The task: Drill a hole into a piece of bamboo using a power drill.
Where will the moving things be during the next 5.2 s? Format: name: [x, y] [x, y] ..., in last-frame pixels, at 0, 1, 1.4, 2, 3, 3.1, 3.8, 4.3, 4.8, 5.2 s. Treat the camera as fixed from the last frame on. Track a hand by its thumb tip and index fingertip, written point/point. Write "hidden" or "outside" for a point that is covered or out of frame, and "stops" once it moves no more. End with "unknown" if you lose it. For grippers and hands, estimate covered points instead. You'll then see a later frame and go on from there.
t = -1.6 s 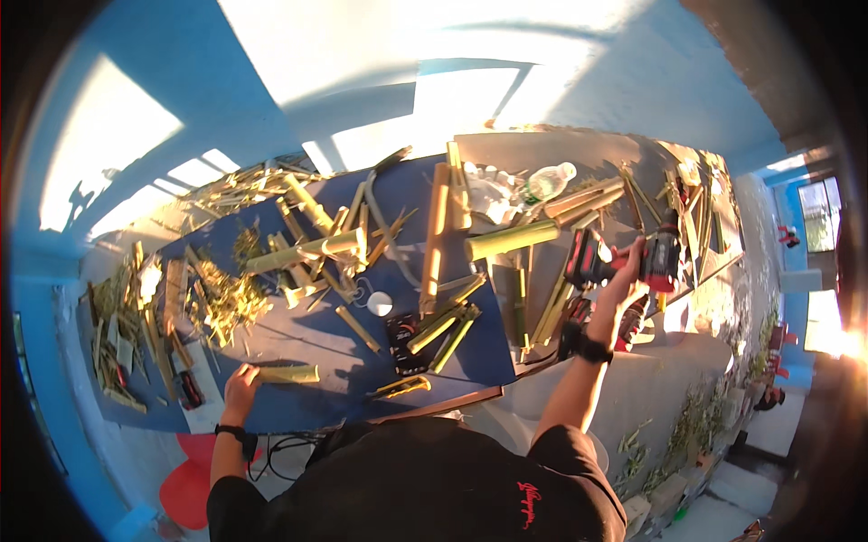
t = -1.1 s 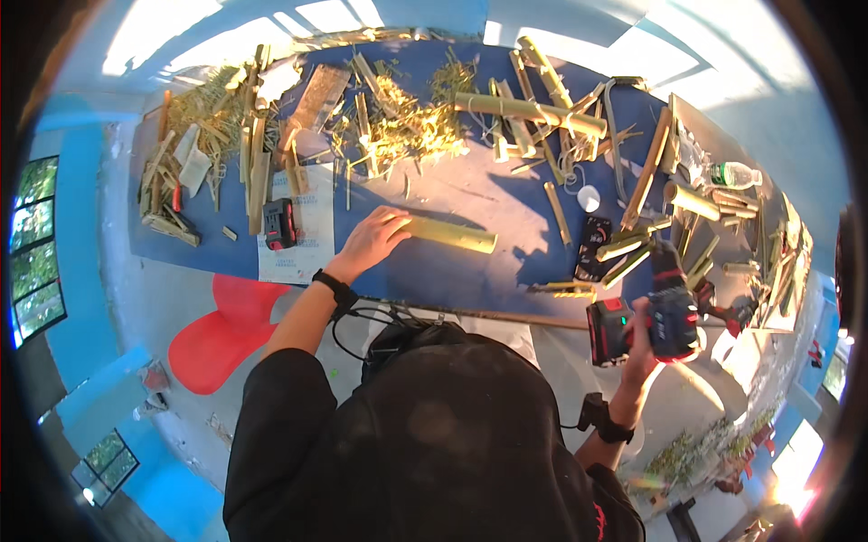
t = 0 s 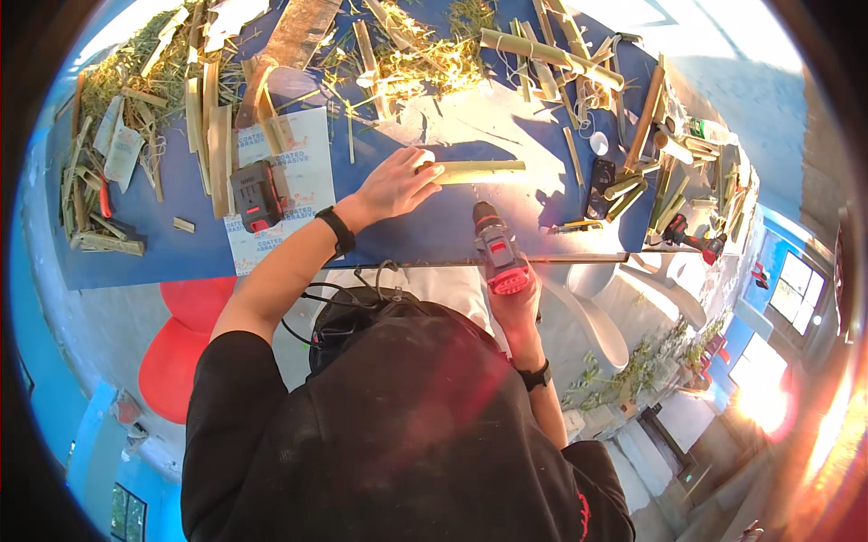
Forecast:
red and grey cordless drill: [498, 251] [497, 246] [492, 241] [482, 237] [495, 233] [495, 233] [500, 224] [499, 222] stops
right hand: [483, 270]/[500, 260] [477, 266]/[498, 253] [472, 267]/[498, 255] [465, 263]/[495, 253] [476, 259]/[504, 251] [477, 258]/[505, 251] [485, 248]/[508, 244] [490, 247]/[508, 242] [490, 250]/[513, 245] [494, 245]/[509, 239]

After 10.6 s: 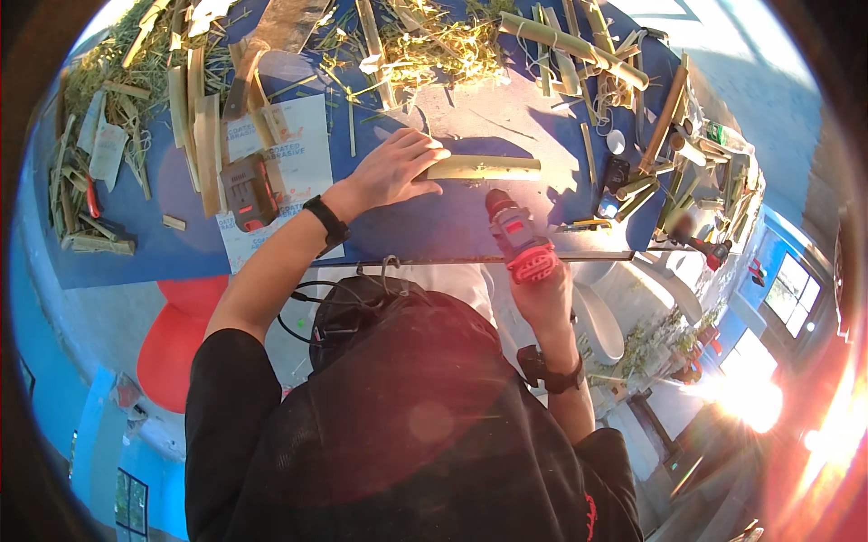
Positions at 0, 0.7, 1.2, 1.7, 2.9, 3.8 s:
red and grey cordless drill: [518, 236] [483, 232] [483, 228] stops
right hand: [507, 263]/[520, 252] [472, 258]/[496, 255] [474, 256]/[497, 251] [478, 256]/[496, 252] [475, 255]/[491, 249] [479, 250]/[490, 242]

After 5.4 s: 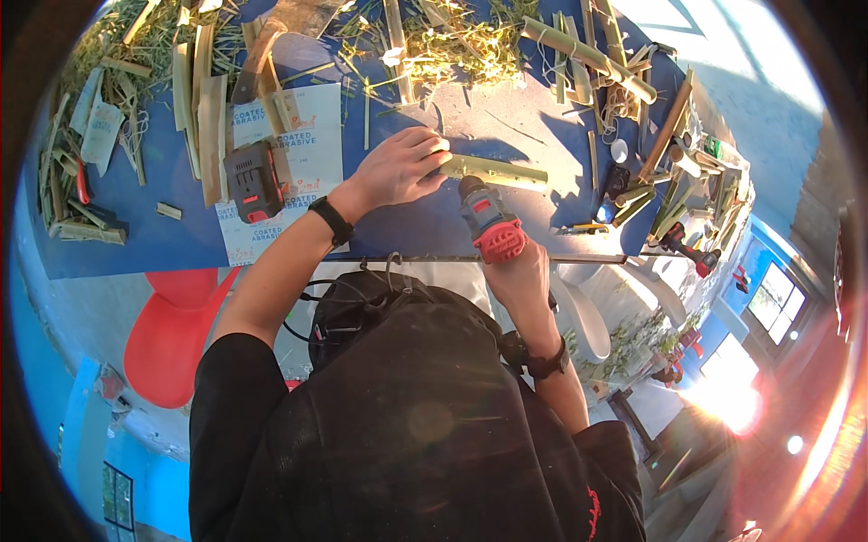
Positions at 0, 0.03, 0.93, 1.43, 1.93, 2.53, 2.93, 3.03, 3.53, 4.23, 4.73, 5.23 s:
red and grey cordless drill: [490, 220] [490, 219] [490, 218] [493, 223] [515, 226] [534, 240] [523, 231] [522, 225] [510, 230] [516, 233] [563, 252] [573, 268]
green split bamboo piece: [488, 171] [488, 171] [489, 170] [492, 173] [493, 175] [495, 180] [489, 179] [481, 179] [390, 184] stops
yellowish split bamboo piece: [213, 140] [213, 140] [213, 140] [213, 140] [213, 140] [213, 140] [213, 140] [213, 140] [213, 140] [217, 159] [482, 161] [526, 169]
left hand: [440, 177]/[447, 159] [440, 177]/[447, 159] [441, 176]/[448, 158] [441, 176]/[449, 158] [441, 175]/[450, 155] [438, 180]/[454, 165] [448, 175]/[453, 161] [438, 172]/[443, 160] [230, 132]/[206, 133] [188, 172]/[213, 122] [462, 180]/[475, 147] [472, 180]/[486, 131]

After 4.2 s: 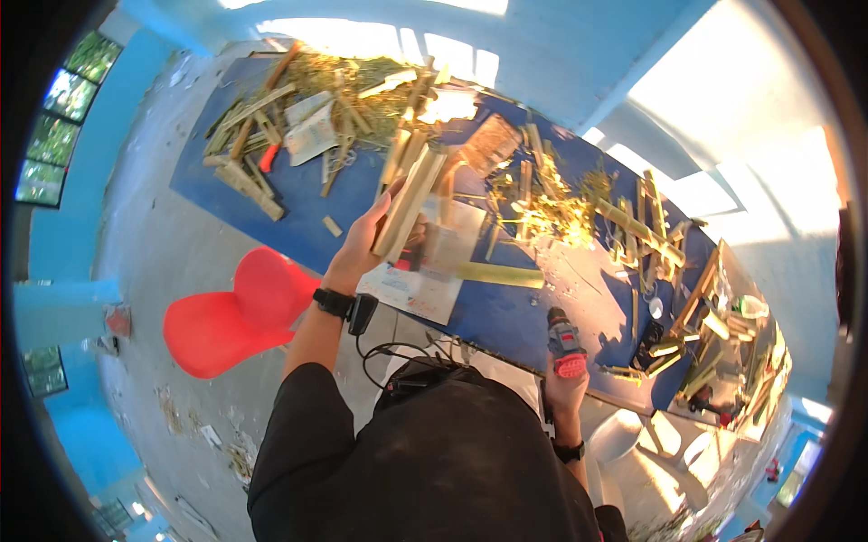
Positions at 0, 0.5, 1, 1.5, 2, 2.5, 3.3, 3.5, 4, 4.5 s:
red and grey cordless drill: [566, 343] [598, 372] [605, 394] [614, 371] [610, 376] [605, 364] stops
green split bamboo piece: [500, 274] [500, 274] [500, 274] [508, 256] [495, 235] stops
yellowish split bamboo piece: [410, 203] [552, 289] [581, 306] stops
left hand: [394, 196]/[415, 184] [536, 298]/[550, 279] [541, 306]/[559, 271] [487, 250]/[495, 244] [549, 298]/[569, 290] [552, 306]/[575, 305] [564, 310]/[577, 309] stops
right hand: [549, 353]/[558, 354] [579, 374]/[586, 375] [587, 393]/[593, 393] [598, 372]/[607, 371] [595, 376]/[603, 376] [592, 366]/[594, 370] [594, 368]/[596, 374] [597, 366]/[597, 375] stops

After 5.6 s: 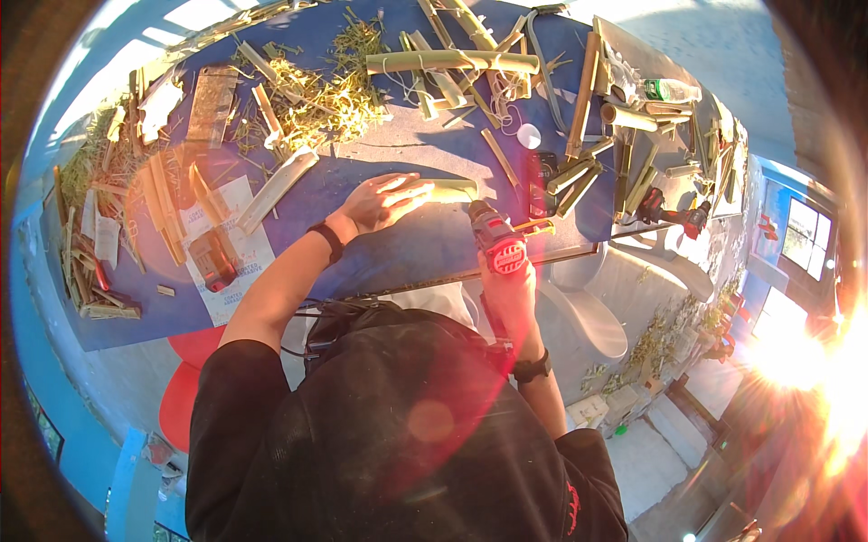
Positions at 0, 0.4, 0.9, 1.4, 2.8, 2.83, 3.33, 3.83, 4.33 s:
red and grey cordless drill: [498, 238] [499, 233] [502, 229] stops
right hand: [483, 251]/[494, 256] [487, 247]/[497, 249] [493, 246]/[499, 248] [488, 241]/[498, 242] stops

